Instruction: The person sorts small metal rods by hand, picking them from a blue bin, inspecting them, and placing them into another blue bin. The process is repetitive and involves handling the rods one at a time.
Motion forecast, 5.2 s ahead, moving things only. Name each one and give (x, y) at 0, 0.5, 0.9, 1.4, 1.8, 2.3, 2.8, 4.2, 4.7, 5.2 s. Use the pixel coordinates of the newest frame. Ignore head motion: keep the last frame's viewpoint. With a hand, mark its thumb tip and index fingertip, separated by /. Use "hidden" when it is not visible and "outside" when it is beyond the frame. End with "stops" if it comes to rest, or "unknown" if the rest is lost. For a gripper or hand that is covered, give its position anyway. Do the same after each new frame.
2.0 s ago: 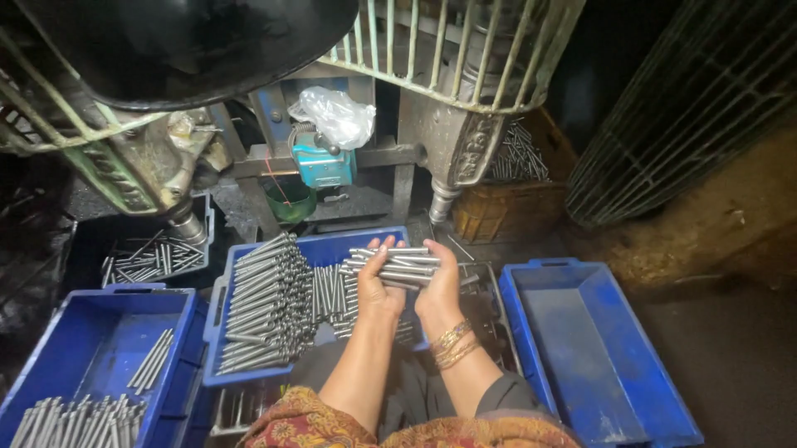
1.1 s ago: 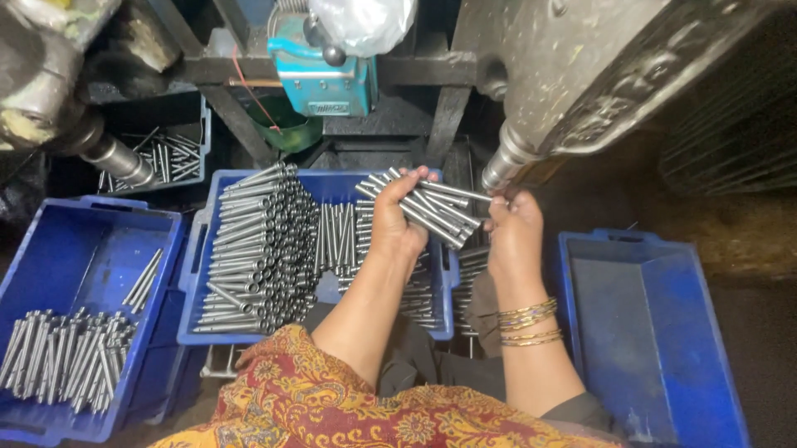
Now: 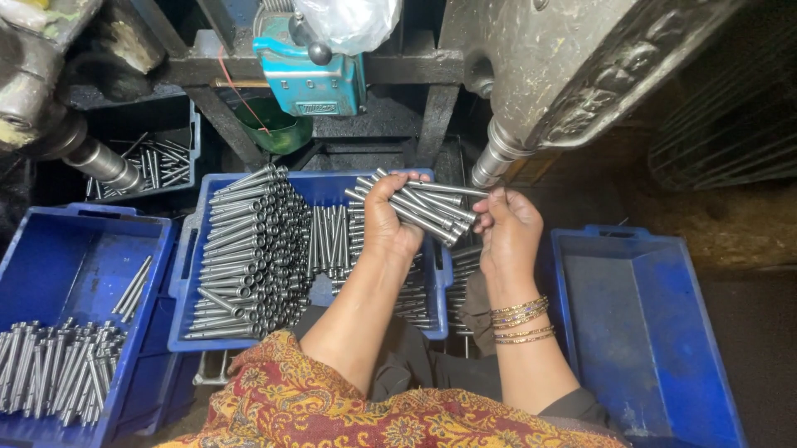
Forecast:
bunch of steel rods: hidden (512, 242) (491, 236) (493, 237) (498, 234) (483, 253) (497, 232) (497, 233) (502, 230) (506, 230)
left hand: (410, 174)/(396, 177) (407, 184)/(393, 173) (414, 182)/(402, 170) (417, 181)/(405, 169) (417, 180)/(407, 167) (423, 184)/(414, 170) (416, 181)/(404, 173) (423, 181)/(407, 174) (418, 175)/(404, 170) (423, 179)/(411, 174)
right hand: (496, 188)/(490, 193) (527, 190)/(535, 197) (484, 197)/(492, 195) (494, 190)/(492, 198) (502, 184)/(496, 197) (454, 208)/(461, 211) (491, 192)/(492, 195) (486, 191)/(486, 197) (491, 185)/(496, 196) (496, 187)/(506, 196)

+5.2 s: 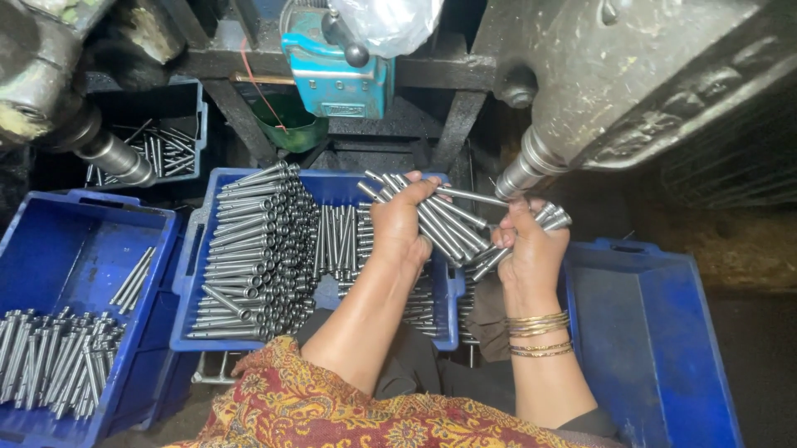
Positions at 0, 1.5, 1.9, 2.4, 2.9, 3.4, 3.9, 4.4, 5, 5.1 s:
bunch of steel rods: (518, 239) (516, 238) (514, 236) (521, 238) (518, 236) (518, 236) (552, 228) (519, 235) stops
right hand: (511, 195)/(520, 205) (502, 201)/(520, 204) (509, 196)/(524, 203) (501, 203)/(510, 211) (505, 202)/(517, 208) (505, 204)/(520, 207) (564, 193)/(574, 209) (499, 204)/(508, 201) (505, 205)/(522, 210) (506, 200)/(525, 209)

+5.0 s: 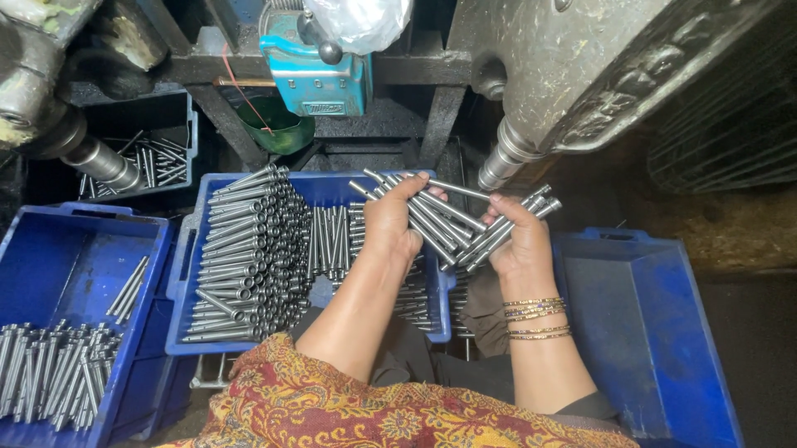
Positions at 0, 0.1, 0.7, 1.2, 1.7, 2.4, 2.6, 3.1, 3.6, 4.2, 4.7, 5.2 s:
bunch of steel rods: (421, 214) (420, 215) (413, 206) (414, 214) (415, 210) (412, 210) (430, 243) (413, 220) (423, 214) (411, 213) (412, 229) (408, 210)
bunch of steel rods: (507, 228) (507, 227) (499, 237) (508, 229) (510, 229) (511, 227) (506, 222) (513, 232) (492, 240) (508, 228) (511, 221) (494, 242)
left hand: (429, 176)/(415, 182) (427, 176)/(413, 181) (421, 173)/(407, 173) (424, 167)/(416, 183) (430, 176)/(419, 180) (428, 176)/(419, 178) (455, 238)/(455, 219) (430, 195)/(422, 182) (437, 186)/(427, 166) (421, 182)/(411, 166) (439, 215)/(446, 188) (415, 178)/(412, 159)
right hand: (488, 200)/(505, 204) (489, 195)/(508, 203) (469, 215)/(476, 211) (491, 198)/(497, 199) (492, 197)/(501, 200) (492, 198)/(504, 200) (503, 191)/(511, 193) (491, 200)/(498, 204) (460, 214)/(466, 210) (490, 201)/(497, 202) (513, 191)/(518, 193) (471, 215)/(475, 200)

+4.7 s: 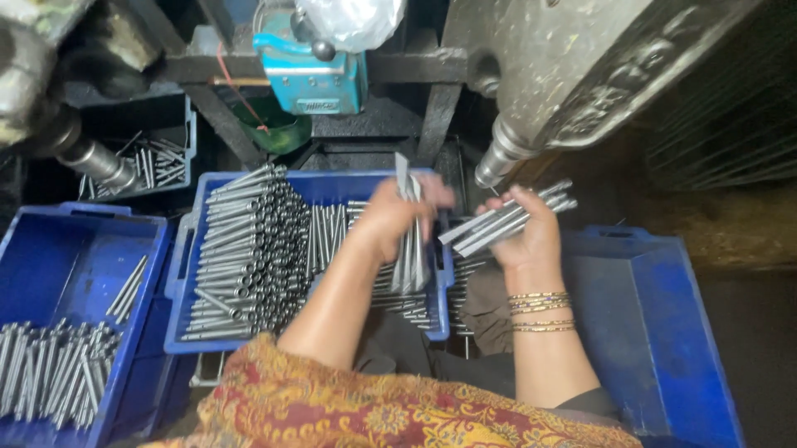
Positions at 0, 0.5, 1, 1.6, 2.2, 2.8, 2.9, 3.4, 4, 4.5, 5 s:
bunch of steel rods: (410, 228) (406, 208) (401, 207) (407, 210) (405, 208) (400, 209) (401, 209) (400, 207) (408, 209) (399, 214) (401, 215)
bunch of steel rods: (508, 219) (492, 239) (497, 239) (503, 229) (500, 240) (502, 223) (503, 223) (506, 220) (472, 240) (498, 225) (502, 222)
left hand: (436, 213)/(444, 186) (412, 176)/(409, 157) (415, 175)/(409, 159) (425, 175)/(426, 169) (421, 182)/(420, 155) (412, 160)/(408, 172) (411, 157)/(407, 175) (410, 155)/(404, 176) (419, 188)/(412, 164) (420, 173)/(421, 172) (422, 168)/(421, 179)
right hand: (510, 188)/(515, 191) (468, 213)/(473, 198) (491, 208)/(489, 203) (486, 196)/(500, 195) (484, 212)/(493, 210) (490, 198)/(503, 192) (490, 196)/(503, 190) (494, 193)/(510, 185) (469, 218)/(461, 208) (493, 198)/(500, 195) (492, 196)/(502, 193)

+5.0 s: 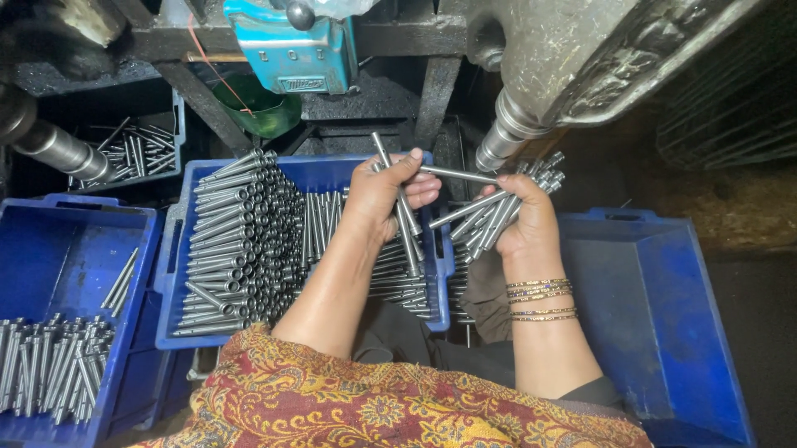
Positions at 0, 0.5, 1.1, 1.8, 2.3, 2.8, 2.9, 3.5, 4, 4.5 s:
bunch of steel rods: (398, 202) (400, 201) (407, 198) (415, 178) (415, 166) (410, 174) (424, 177) (413, 212) (411, 217) (417, 218)
bunch of steel rods: (504, 207) (504, 207) (499, 221) (500, 216) (506, 214) (486, 217) (496, 209) (499, 217) stops
left hand: (420, 151)/(419, 163) (418, 151)/(419, 157) (405, 176)/(404, 149) (426, 159)/(396, 139) (436, 166)/(415, 145) (433, 182)/(419, 173) (444, 181)/(433, 177) (422, 155)/(426, 149) (420, 158)/(415, 161) (423, 159)/(422, 161)
right hand: (493, 179)/(504, 176) (492, 182)/(508, 180) (491, 186)/(493, 186) (497, 179)/(499, 180) (501, 176)/(511, 179) (487, 182)/(485, 179) (501, 177)/(494, 173) (494, 178)/(496, 183) (497, 178)/(500, 180) (498, 178)/(504, 180)

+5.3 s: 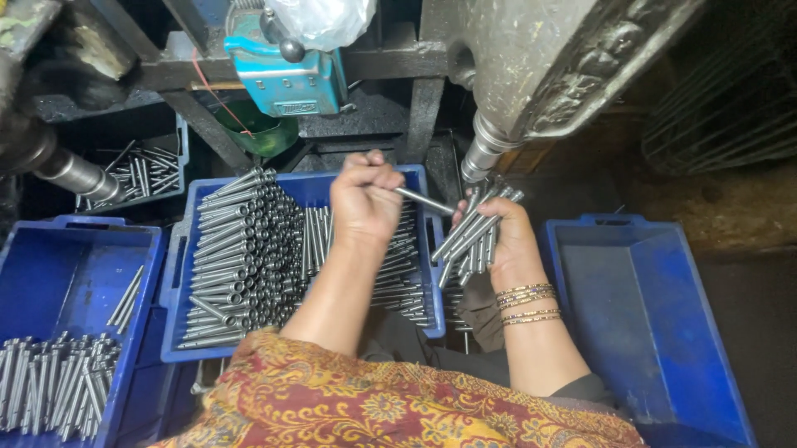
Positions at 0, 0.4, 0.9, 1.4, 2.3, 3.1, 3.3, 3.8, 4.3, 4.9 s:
bunch of steel rods: (415, 197) (420, 187) (438, 186) (438, 185) (441, 193) hidden hidden hidden hidden hidden
bunch of steel rods: (477, 234) (478, 232) (492, 227) (490, 227) (485, 228) (693, 337) (630, 387) (600, 383) (606, 387) (641, 401)
bunch of steel rods: hidden hidden hidden hidden hidden hidden hidden (407, 289) (406, 289) (422, 225)
left hand: (381, 173)/(363, 167) (410, 170)/(394, 171) (438, 182)/(421, 173) (440, 182)/(422, 172) (441, 195)/(424, 185) (383, 317)/(405, 249) (394, 325)/(411, 247) (392, 315)/(403, 267) (388, 302)/(412, 266) (434, 200)/(428, 189)
right hand: (472, 209)/(472, 197) (477, 193)/(476, 191) (488, 193)/(490, 192) (485, 195)/(489, 193) (489, 191)/(488, 188) (659, 316)/(690, 309) (604, 388)/(641, 362) (606, 404)/(602, 365) (617, 416)/(624, 380) (452, 200)/(456, 201)

